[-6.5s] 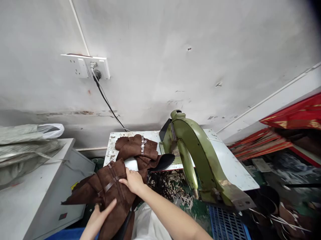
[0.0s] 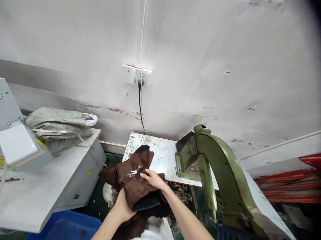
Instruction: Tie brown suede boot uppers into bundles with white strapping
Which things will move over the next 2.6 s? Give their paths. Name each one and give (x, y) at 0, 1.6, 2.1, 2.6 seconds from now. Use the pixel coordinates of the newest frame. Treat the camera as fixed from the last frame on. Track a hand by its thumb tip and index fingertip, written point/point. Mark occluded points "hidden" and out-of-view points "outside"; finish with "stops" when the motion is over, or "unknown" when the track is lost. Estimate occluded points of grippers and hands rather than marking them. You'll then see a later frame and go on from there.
stack of brown suede boot uppers: (131, 190) hidden hidden (144, 184)
white strap: hidden (254, 165) (258, 167) (279, 77)
right hand: (140, 174)/(140, 177) (243, 176)/(240, 171) (246, 156)/(243, 158) (279, 94)/(251, 98)

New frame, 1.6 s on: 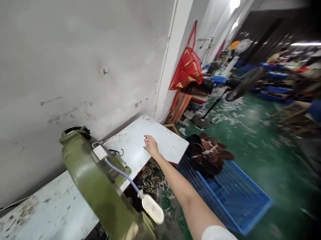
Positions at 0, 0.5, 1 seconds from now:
right hand: (147, 140)/(145, 136) (138, 123)/(139, 125) unknown

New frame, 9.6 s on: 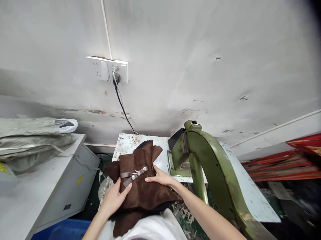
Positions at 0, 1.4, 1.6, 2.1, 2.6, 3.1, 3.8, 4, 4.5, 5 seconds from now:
stack of brown suede boot uppers: (138, 183) (142, 184) (141, 184) (134, 187) (134, 187) (134, 190) (132, 188) (134, 188) (134, 192) (135, 187)
white strap: hidden (126, 192) (125, 191) (116, 199) (110, 201) (120, 194) (122, 189) (122, 188) (122, 182) (132, 187)
right hand: (146, 179)/(146, 165) (146, 180)/(145, 177) (152, 180)/(154, 176) (135, 212)/(129, 218) (141, 185)/(139, 185) (140, 179)/(137, 182) (137, 184)/(136, 174) (138, 185)/(133, 179) (133, 191)/(131, 186) (162, 168)/(160, 176)

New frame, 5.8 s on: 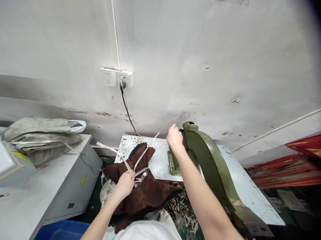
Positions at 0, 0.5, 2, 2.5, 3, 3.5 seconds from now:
white strap: (135, 170) (132, 174) (135, 177) (127, 176) (142, 169) (144, 169)
left hand: (133, 172)/(135, 180) (134, 173)/(133, 179) (122, 186)/(115, 199) (113, 182)/(109, 192) (133, 178)/(134, 182) (135, 179)/(134, 184)
right hand: (164, 134)/(163, 129) (139, 176)/(135, 170) (160, 160)/(159, 161) (161, 157)/(163, 161) (162, 147)/(168, 154) (170, 137)/(175, 139)

